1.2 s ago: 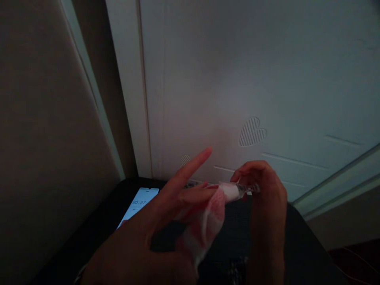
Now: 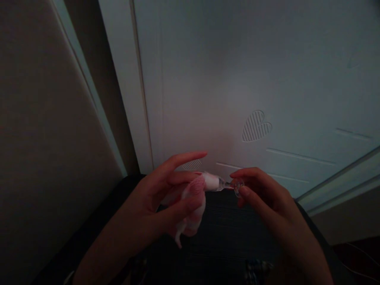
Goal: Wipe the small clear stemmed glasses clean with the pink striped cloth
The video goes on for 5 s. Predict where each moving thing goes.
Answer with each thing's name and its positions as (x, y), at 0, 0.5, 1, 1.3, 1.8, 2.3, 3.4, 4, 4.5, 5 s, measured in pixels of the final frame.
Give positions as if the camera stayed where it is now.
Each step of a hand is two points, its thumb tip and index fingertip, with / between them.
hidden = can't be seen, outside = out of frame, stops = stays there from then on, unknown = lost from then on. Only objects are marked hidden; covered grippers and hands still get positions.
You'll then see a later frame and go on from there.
small clear stemmed glass: (221, 184) (222, 187) (222, 185) (229, 186) (238, 196) (233, 192) hidden hidden (235, 181) (232, 206)
pink and white striped cloth: (192, 206) (193, 209) (193, 201) (202, 197) (205, 214) (210, 166) (217, 216) (208, 208) (194, 211) (198, 223)
left hand: (205, 193)/(205, 157) (202, 200)/(210, 167) (202, 193)/(209, 171) (212, 202)/(220, 174) (213, 227)/(230, 183) (229, 198)/(244, 171) (231, 211)/(237, 176) (228, 195)/(235, 170) (212, 202)/(216, 165) (222, 219)/(230, 183)
right hand: (239, 188)/(233, 180) (240, 190)/(236, 181) (236, 192)/(236, 182) (242, 194)/(240, 183) (245, 204)/(242, 185) (229, 211)/(232, 174) unknown

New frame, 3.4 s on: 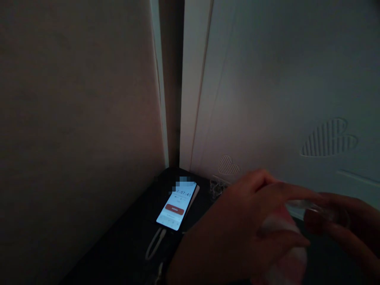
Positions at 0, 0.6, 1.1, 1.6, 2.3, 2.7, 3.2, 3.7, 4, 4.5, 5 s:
small clear stemmed glass: hidden hidden (306, 204) (305, 236) (322, 235) (304, 219) (312, 214) (316, 222) (304, 206) (290, 192) (293, 197)
pink and white striped cloth: (284, 241) (273, 228) (264, 227) (267, 243) (254, 247) (242, 216) (274, 244) (275, 245) (265, 226) (261, 239) (269, 253)
left hand: (305, 242)/(318, 199) (306, 221)/(319, 191) (289, 225)/(294, 179) (301, 251)/(316, 207) (272, 206)/(282, 184) (263, 187)/(261, 167) (275, 207)/(296, 176) (306, 253)/(319, 185) (286, 209)/(291, 165) (275, 195)/(267, 150) (270, 236)/(246, 149)

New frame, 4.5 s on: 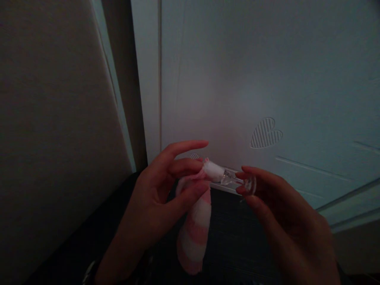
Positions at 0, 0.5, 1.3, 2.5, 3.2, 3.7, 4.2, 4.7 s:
small clear stemmed glass: (228, 177) (228, 180) (221, 184) (186, 225) (221, 185) (228, 188) (225, 185) (224, 185)
pink and white striped cloth: (196, 218) (189, 224) (176, 222) (172, 216) (182, 219) (185, 232) (188, 227) (179, 228)
left hand: (212, 181)/(206, 145) (191, 211)/(186, 145) (204, 181)/(202, 144) (190, 174)/(201, 159) (203, 174)/(208, 151) (207, 194)/(218, 169) (203, 179)/(209, 151) (198, 176)/(197, 145)
right hand: (249, 195)/(246, 173) (251, 185)/(239, 175) (237, 207)/(243, 172) (257, 205)/(243, 185) (234, 210)/(233, 180) (245, 196)/(241, 184) (238, 202)/(239, 178) (244, 203)/(237, 187)

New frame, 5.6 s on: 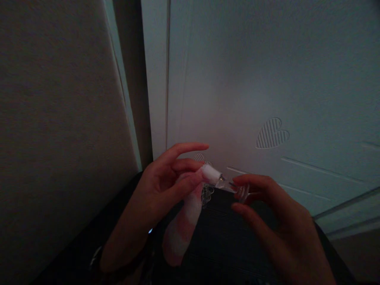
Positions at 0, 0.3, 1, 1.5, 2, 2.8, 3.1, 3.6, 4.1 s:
small clear stemmed glass: (223, 183) (227, 182) (252, 181) (235, 181) (247, 198) (240, 188) (224, 178) (241, 175) (238, 170)
pink and white striped cloth: (185, 215) (185, 226) (182, 213) (198, 198) (193, 215) (202, 205) (187, 204) (196, 205) (209, 200)
left hand: (208, 172)/(208, 148) (213, 180)/(217, 155) (208, 172)/(204, 159) (213, 178)/(214, 157) (219, 202)/(210, 150) (228, 206)/(220, 153) (213, 176)/(208, 146) (208, 166)/(205, 155) (206, 167)/(205, 145)
right hand: (237, 204)/(237, 184) (240, 195)/(236, 189) (269, 190)/(265, 195) (247, 202)/(245, 193) (284, 222)/(268, 215) (257, 222)/(258, 217) (236, 193)/(237, 181) (250, 197)/(256, 189) (237, 196)/(242, 189)

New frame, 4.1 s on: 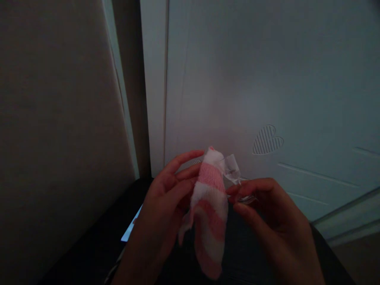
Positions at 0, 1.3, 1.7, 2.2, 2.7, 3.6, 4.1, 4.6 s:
small clear stemmed glass: (236, 177) (234, 195) (233, 197) (257, 195) (254, 192) (238, 183) (232, 182) (230, 182)
pink and white striped cloth: (208, 210) (215, 212) (216, 207) (217, 205) (195, 206) (205, 202) (197, 207) (203, 193)
left hand: (204, 175)/(203, 154) (227, 201)/(237, 187) (222, 204)/(233, 176) (228, 209)/(229, 184) (205, 184)/(204, 174) (213, 178)/(209, 168) (203, 172)/(204, 162) (212, 171)/(221, 164)
right hand: (236, 203)/(240, 197) (237, 201)/(245, 182) (234, 203)/(239, 193) (260, 201)/(262, 184) (267, 198)/(268, 182) (250, 196)/(260, 180) (242, 200)/(251, 181) (242, 200)/(250, 181)

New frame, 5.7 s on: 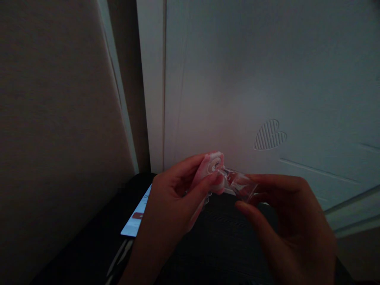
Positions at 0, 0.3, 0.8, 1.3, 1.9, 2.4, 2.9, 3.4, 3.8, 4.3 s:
small clear stemmed glass: (233, 180) (231, 182) (236, 183) (241, 185) (233, 181) (226, 178) (234, 186) (240, 184) (238, 184) (238, 180)
pink and white striped cloth: (205, 182) (208, 188) (211, 184) (212, 178) (209, 193) (204, 177) (202, 192) (205, 201) (201, 201) (206, 201)
left hand: (221, 175)/(218, 156) (219, 173)/(220, 157) (218, 176)/(219, 167) (218, 173)/(220, 159) (215, 168)/(218, 156) (213, 168)/(214, 155) (213, 166)/(213, 162) (217, 171)/(214, 173) (204, 166)/(207, 168) (213, 167)/(223, 160)
right hand: (240, 200)/(252, 182) (238, 204)/(251, 185) (243, 203)/(259, 188) (247, 202)/(260, 195) (242, 203)/(254, 183) (234, 200)/(242, 180) (241, 204)/(254, 193) (246, 200)/(258, 190) (250, 204)/(262, 189) (247, 199)/(260, 185)

